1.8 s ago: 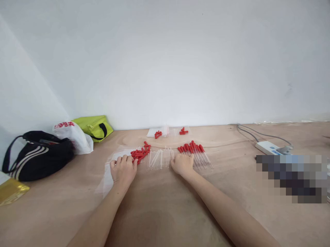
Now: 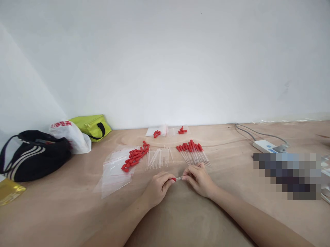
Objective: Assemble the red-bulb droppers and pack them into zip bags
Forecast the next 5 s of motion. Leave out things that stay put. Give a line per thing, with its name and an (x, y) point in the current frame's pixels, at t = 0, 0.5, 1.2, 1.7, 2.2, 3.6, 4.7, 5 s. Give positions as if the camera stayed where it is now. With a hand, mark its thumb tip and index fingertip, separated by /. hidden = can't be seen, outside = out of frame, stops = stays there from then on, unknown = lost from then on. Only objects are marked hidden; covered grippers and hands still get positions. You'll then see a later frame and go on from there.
red rubber bulb: (173, 179) (172, 182) (169, 177) (200, 147) hidden hidden hidden hidden
clear dropper tube: (180, 178) (179, 181) (177, 177) (204, 155) hidden hidden hidden hidden
red rubber bulb: hidden hidden hidden hidden hidden (169, 176) (173, 183) (173, 183)
clear dropper tube: hidden hidden hidden hidden hidden (181, 173) (181, 180) (180, 182)
left hand: (174, 179)/(177, 183) (176, 183)/(175, 186) (171, 177)/(173, 175) (169, 179)/(171, 180) (166, 174)/(167, 176) (171, 177)/(172, 179) (176, 183)/(176, 186) (176, 184)/(175, 187)
right hand: (183, 176)/(185, 179) (183, 178)/(184, 184) (182, 177)/(181, 180) (203, 153)/(203, 154) (183, 158)/(184, 161) (187, 172)/(189, 175) (185, 178)/(186, 181) (185, 178)/(186, 183)

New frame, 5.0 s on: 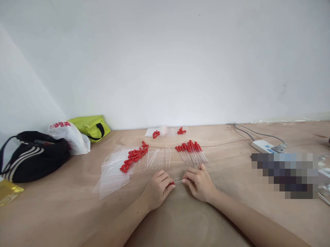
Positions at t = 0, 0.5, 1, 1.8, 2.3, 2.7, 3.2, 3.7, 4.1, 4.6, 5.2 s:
red rubber bulb: (172, 183) (172, 185) (174, 163) hidden hidden hidden hidden hidden hidden hidden hidden
clear dropper tube: (179, 182) (177, 184) (181, 168) hidden hidden hidden hidden hidden hidden hidden hidden
clear dropper tube: hidden hidden hidden hidden hidden (177, 158) (181, 169) (178, 171) (178, 171) (176, 175) (178, 178)
clear zip bag: (114, 181) (114, 181) (114, 181) (114, 181) (115, 181) (121, 180) (126, 183) stops
left hand: (175, 184)/(174, 187) (176, 185)/(175, 190) (165, 172)/(167, 165) (152, 164)/(151, 160) (141, 161)/(134, 154) (145, 167)/(143, 158) (153, 167)/(155, 161) (171, 185)/(168, 175) (165, 177)/(168, 172) (166, 174)/(170, 176) (171, 181)/(173, 184)
right hand: (184, 178)/(185, 184) (181, 179)/(183, 189) (185, 171)/(184, 174) (176, 156)/(177, 158) (174, 161)/(174, 159) (181, 164)/(179, 162) (190, 173)/(188, 172) (185, 171)/(187, 174) (186, 171)/(187, 175) (183, 175)/(184, 179) (185, 175)/(186, 179)

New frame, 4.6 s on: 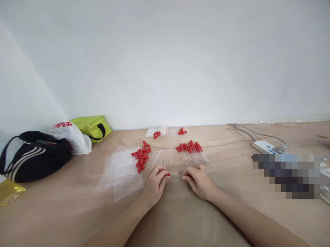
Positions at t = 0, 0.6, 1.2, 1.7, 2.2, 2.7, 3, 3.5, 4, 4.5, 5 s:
red rubber bulb: (168, 175) (170, 181) (170, 184) (169, 166) hidden hidden hidden hidden hidden hidden hidden
clear dropper tube: (177, 175) (179, 179) (178, 182) (178, 170) hidden hidden hidden hidden hidden hidden hidden
red rubber bulb: hidden hidden hidden hidden hidden hidden hidden (144, 166) (174, 183) (172, 177) (174, 180)
clear dropper tube: hidden hidden hidden hidden hidden hidden hidden (173, 155) (185, 174) (183, 175) (182, 179)
left hand: (168, 175)/(171, 176) (172, 181)/(174, 184) (173, 185)/(173, 188) (164, 173)/(167, 165) (168, 179)/(171, 179) (162, 173)/(163, 172) (142, 162)/(138, 163) (148, 165)/(147, 168) (176, 188)/(177, 177) (173, 178)/(174, 178) (175, 181)/(178, 183)
right hand: (184, 175)/(185, 179) (186, 175)/(187, 180) (184, 178)/(186, 187) (184, 170)/(185, 174) (187, 152)/(188, 154) (173, 155)/(176, 158) (173, 156)/(175, 159) (175, 156)/(175, 159) (194, 176)/(186, 175) (191, 177)/(187, 178) (189, 179)/(184, 181)

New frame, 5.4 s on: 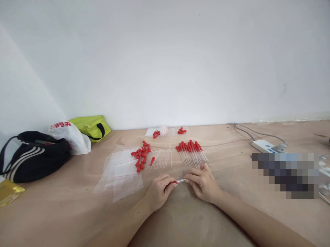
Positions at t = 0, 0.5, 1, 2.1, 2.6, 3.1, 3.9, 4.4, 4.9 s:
red rubber bulb: (174, 182) (173, 185) (185, 150) hidden hidden hidden hidden hidden hidden
clear dropper tube: (181, 180) (180, 184) (189, 159) hidden hidden hidden hidden hidden hidden
red rubber bulb: (152, 161) (152, 161) (152, 161) (151, 161) (168, 172) (173, 175) (175, 182) stops
clear dropper tube: hidden hidden hidden hidden (179, 166) (181, 175) (181, 180) (181, 183) (180, 183)
left hand: (176, 183)/(177, 186) (178, 186)/(177, 189) (168, 177)/(170, 169) (152, 161)/(154, 158) (165, 172)/(164, 173) (171, 176)/(176, 174) (175, 182)/(178, 187) (177, 185)/(178, 189) (177, 185)/(179, 188)
right hand: (188, 179)/(184, 181) (184, 181)/(184, 188) (190, 160)/(188, 163) (174, 159)/(174, 157) (186, 171)/(179, 168) (189, 177)/(183, 176) (188, 178)/(179, 179) (186, 182)/(183, 186) (183, 183)/(181, 188)

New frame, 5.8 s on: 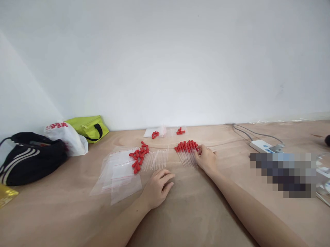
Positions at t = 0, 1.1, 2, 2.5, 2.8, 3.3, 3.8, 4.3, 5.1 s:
red rubber bulb: hidden hidden hidden hidden (141, 156) (172, 179) (172, 179) (173, 180) (174, 187)
clear dropper tube: hidden hidden hidden hidden (178, 155) (191, 169) (181, 179) (180, 179) (179, 186)
clear zip bag: (126, 185) (132, 183) (139, 189) stops
left hand: (171, 183)/(176, 178) (157, 162)/(154, 155) (144, 146)/(145, 145) (149, 163)/(150, 161) (146, 155)/(147, 155) (175, 182)/(177, 182) (174, 181)/(178, 182) (173, 181)/(178, 183) (177, 188)/(177, 193)
right hand: (196, 150)/(197, 149) (171, 165)/(169, 163) (175, 160)/(176, 156) (177, 160)/(176, 154) (178, 161)/(178, 153) (195, 173)/(189, 171) (185, 181)/(184, 181) (188, 181)/(180, 180) (184, 183)/(183, 190)

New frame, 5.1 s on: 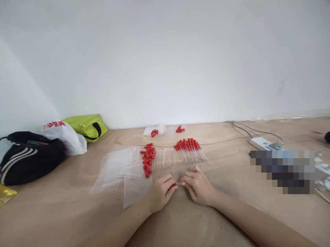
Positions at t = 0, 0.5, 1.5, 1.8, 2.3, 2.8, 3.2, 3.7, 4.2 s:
red rubber bulb: (173, 185) (170, 176) (187, 149) hidden hidden hidden hidden hidden hidden
clear dropper tube: (179, 184) (176, 177) hidden hidden hidden hidden hidden hidden hidden
red rubber bulb: hidden hidden hidden hidden (146, 170) (154, 167) (169, 177) (170, 179) (172, 183)
clear dropper tube: hidden hidden hidden hidden hidden (177, 158) (180, 176) (177, 179) (178, 182)
left hand: (177, 186)/(176, 191) (169, 176)/(173, 173) (168, 179)/(171, 177) (166, 176)/(168, 175) (151, 169)/(147, 167) (153, 168)/(156, 161) (170, 179)/(173, 180) (171, 180)/(174, 182) (173, 184)/(175, 187)
right hand: (183, 181)/(182, 188) (181, 178)/(179, 180) (185, 151)/(186, 148) (182, 151)/(183, 153) (174, 156)/(177, 159) (178, 159)/(177, 160) (189, 178)/(180, 175) (185, 179)/(178, 179) (185, 180)/(181, 183)

